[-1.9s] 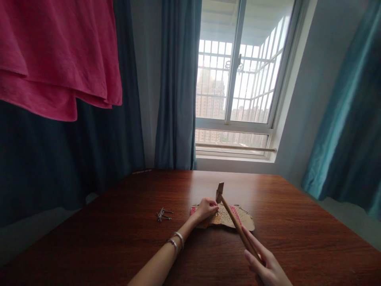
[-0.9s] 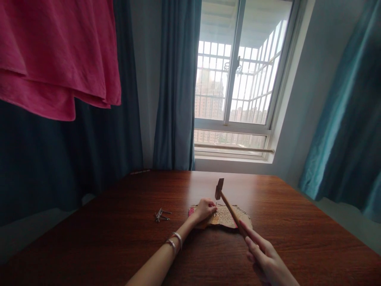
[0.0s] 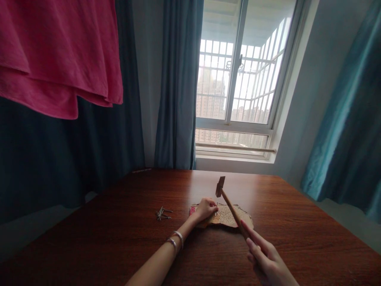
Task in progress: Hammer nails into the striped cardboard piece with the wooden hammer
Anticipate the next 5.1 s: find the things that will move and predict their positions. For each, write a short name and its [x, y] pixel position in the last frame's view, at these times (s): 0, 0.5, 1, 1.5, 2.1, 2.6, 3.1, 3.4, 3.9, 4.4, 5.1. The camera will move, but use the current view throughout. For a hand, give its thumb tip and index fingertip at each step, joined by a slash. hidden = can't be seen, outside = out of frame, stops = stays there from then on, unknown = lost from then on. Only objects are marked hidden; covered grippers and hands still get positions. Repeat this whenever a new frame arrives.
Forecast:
wooden-handled hammer: [233, 212] [233, 217] [236, 212] [234, 215] [234, 214] [233, 218] [233, 215] [235, 216] [234, 218] [234, 217] [234, 221]

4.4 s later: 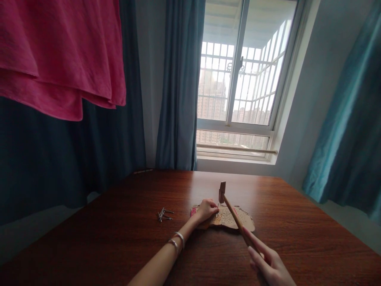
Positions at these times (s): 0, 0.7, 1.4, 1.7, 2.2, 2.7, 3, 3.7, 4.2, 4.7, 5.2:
wooden-handled hammer: [235, 218] [235, 222] [233, 219] [234, 220] [233, 217] [233, 216] [233, 215] [233, 216] [233, 215] [240, 206] [256, 214]
left hand: [219, 209]/[219, 211] [218, 209]/[219, 210] [218, 209]/[218, 210] [218, 209]/[218, 210] [218, 209]/[218, 211] [218, 209]/[218, 210] [218, 209]/[218, 210] [219, 209]/[218, 210] [218, 209]/[218, 211] [219, 209]/[219, 210] [221, 225]/[220, 204]
right hand: [249, 247]/[242, 229] [246, 247]/[242, 231] [247, 247]/[241, 230] [246, 246]/[240, 229] [246, 245]/[240, 227] [245, 245]/[239, 227] [246, 244]/[240, 226] [245, 244]/[239, 227] [245, 245]/[238, 226] [252, 231]/[252, 219] [265, 233]/[268, 230]

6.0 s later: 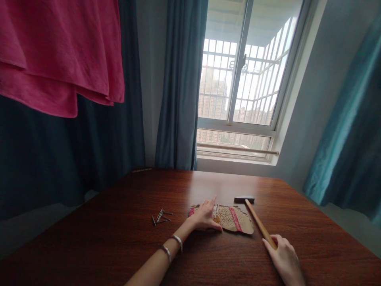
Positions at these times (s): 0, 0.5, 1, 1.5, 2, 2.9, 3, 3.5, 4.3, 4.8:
wooden-handled hammer: [257, 219] [262, 228] stops
metal nail: hidden hidden hidden hidden hidden hidden hidden [202, 198] [220, 203] [225, 204]
left hand: [220, 233]/[217, 197] [220, 233]/[217, 197] [221, 233]/[217, 197] [216, 215]/[213, 202] [170, 211]/[172, 210] [174, 210]/[176, 213] [177, 209]/[179, 211] [203, 206]/[204, 207] [212, 219]/[219, 214] [210, 202]/[214, 192]
right hand: [266, 239]/[270, 239] [246, 219]/[247, 220] [230, 211]/[228, 212] [231, 211]/[229, 211] [231, 211]/[229, 210] [229, 210]/[229, 211] [230, 210]/[229, 211] [219, 209]/[215, 210] [221, 207]/[218, 208] [227, 200]/[226, 200]

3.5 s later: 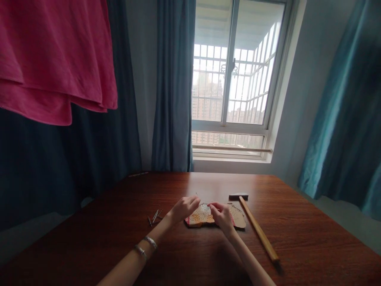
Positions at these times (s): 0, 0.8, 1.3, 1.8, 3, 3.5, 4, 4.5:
metal nail: [196, 196] [212, 200] [218, 201] [215, 202] stops
left hand: [197, 204]/[198, 205] [205, 216]/[211, 210] [204, 201]/[208, 191] [207, 199]/[211, 185] [207, 199]/[213, 197] [214, 205]/[214, 203] stops
right hand: [211, 205]/[208, 207] [213, 203]/[211, 205] [220, 197]/[220, 198] [215, 199]/[215, 201] [215, 203]/[212, 205] stops

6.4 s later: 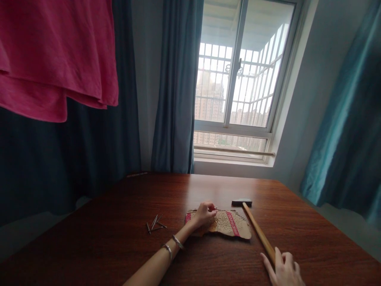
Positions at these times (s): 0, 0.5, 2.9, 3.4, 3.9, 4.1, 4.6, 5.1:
wooden-handled hammer: [258, 229] [259, 230] hidden [234, 226] [233, 225] [232, 225] [232, 223] [232, 227]

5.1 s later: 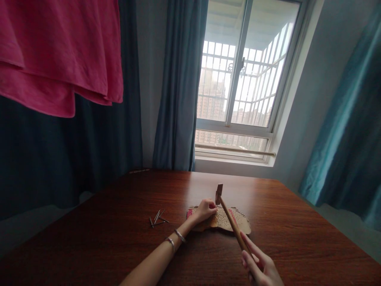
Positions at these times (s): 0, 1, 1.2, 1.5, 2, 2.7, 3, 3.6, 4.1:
right hand: [244, 249]/[242, 233] [245, 251]/[243, 235] [244, 254]/[244, 240] [244, 256]/[242, 242] [242, 256]/[242, 240] [242, 255]/[240, 241] [244, 252]/[244, 238] [242, 251]/[241, 235] [241, 252]/[240, 237]

